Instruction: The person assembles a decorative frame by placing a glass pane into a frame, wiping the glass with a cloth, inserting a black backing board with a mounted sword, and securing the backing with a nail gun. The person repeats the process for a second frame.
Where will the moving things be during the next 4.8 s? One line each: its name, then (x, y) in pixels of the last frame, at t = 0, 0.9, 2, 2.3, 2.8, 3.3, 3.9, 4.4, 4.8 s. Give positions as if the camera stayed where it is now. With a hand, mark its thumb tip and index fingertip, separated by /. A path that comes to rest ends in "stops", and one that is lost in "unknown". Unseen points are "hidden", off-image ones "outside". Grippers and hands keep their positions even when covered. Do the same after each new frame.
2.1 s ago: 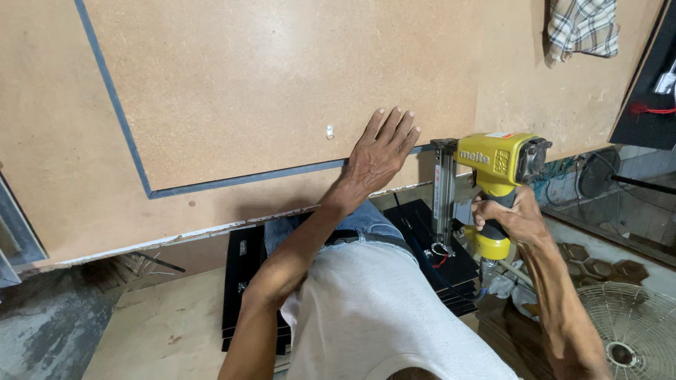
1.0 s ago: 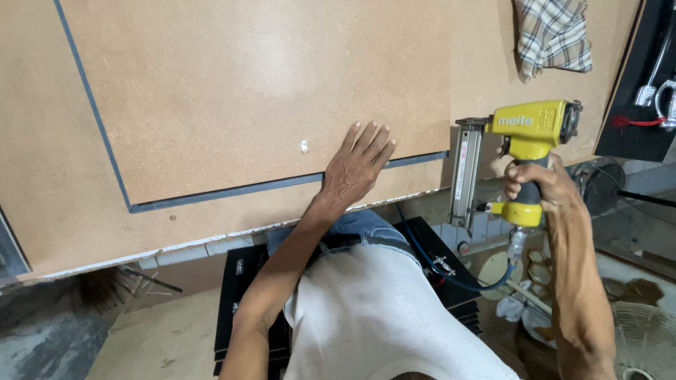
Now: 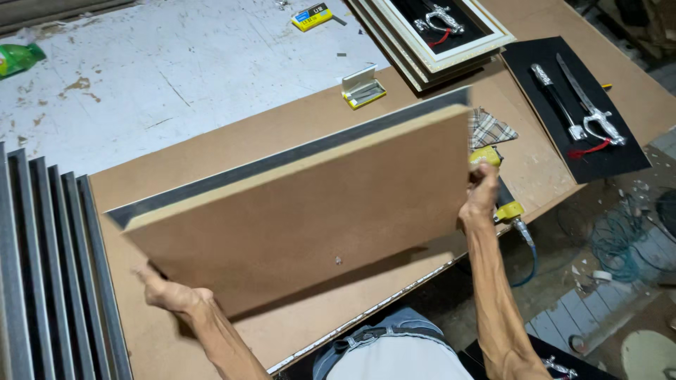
white frame with mounted sword and backing board: (301, 211) (442, 83) outside (443, 51) stops
empty white frame with glass pane: hidden hidden hidden hidden outside outside outside (280, 245) (312, 225)
left hand: (134, 264)/(149, 247) (335, 116)/(369, 89) (332, 270)/(348, 255) (332, 270)/(345, 253) (250, 310)/(252, 302) outside outside outside (193, 248)/(187, 266)
right hand: (483, 158)/(474, 164) (522, 203)/(521, 202) (470, 37)/(468, 50) (472, 50)/(471, 63) (367, 115)/(368, 122) (82, 242)/(74, 242) (49, 191)/(56, 227) (408, 182)/(388, 174) (405, 145)/(411, 151)

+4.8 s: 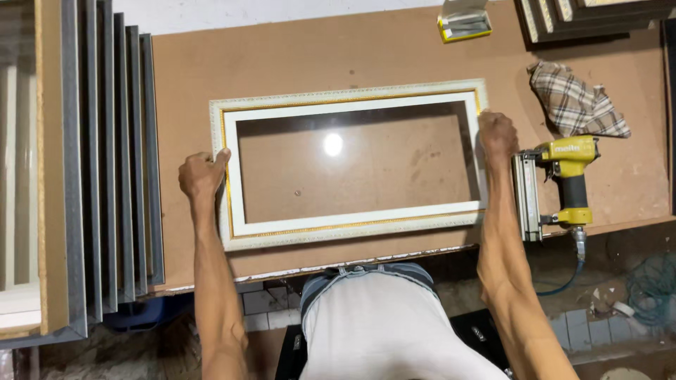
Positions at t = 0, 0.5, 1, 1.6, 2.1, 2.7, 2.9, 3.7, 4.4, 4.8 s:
empty white frame with glass pane: (352, 164) (355, 125) (347, 108) (338, 116) (344, 133) (350, 169) (345, 167) stops
plaid cloth: (576, 101) (576, 101) (576, 101) (576, 101) (576, 101) (576, 101) (576, 101) (576, 101) (659, 95) (549, 239)
left hand: (228, 147)/(218, 163) (209, 130)/(201, 130) (150, 77)/(144, 78) (149, 90)/(123, 76) (144, 137)/(133, 120) (198, 254)/(200, 248) (193, 221)/(197, 216) (351, 102)/(340, 94) (205, 180)/(199, 173) (205, 176)/(200, 168)
right hand: (488, 106)/(490, 115) (514, 91)/(517, 83) (566, 62)/(562, 51) (544, 74)/(562, 54) (574, 124)/(561, 105) (555, 214)/(541, 210) (492, 218)/(488, 214) (398, 231)/(393, 232) (671, 101)/outside (567, 233)/(571, 226)

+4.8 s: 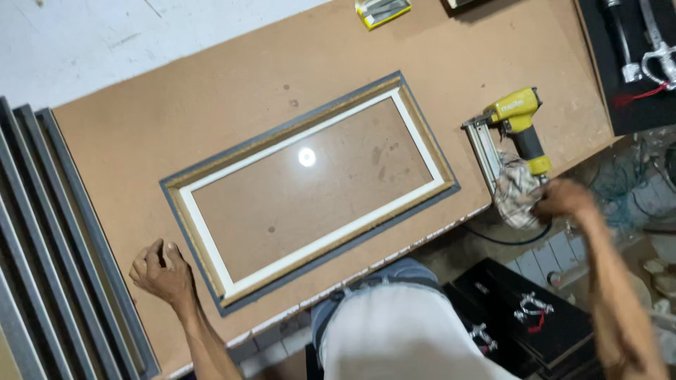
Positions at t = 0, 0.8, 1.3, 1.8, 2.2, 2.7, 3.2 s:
plaid cloth: (519, 193) (280, 229) (303, 172) (150, 227) (313, 185) (346, 155) (296, 115)
left hand: (169, 241)/(160, 235) (174, 240)/(158, 236) (190, 229)/(176, 212) (196, 236)/(183, 219) (188, 240)/(178, 224) (189, 241)/(179, 226) (192, 245)/(183, 231)
right hand: (532, 183)/(534, 175) (330, 190)/(326, 174) (354, 167)/(359, 123) (229, 256)/(226, 203) (347, 190)/(386, 171) (386, 192)/(422, 174) (362, 173)/(381, 144)

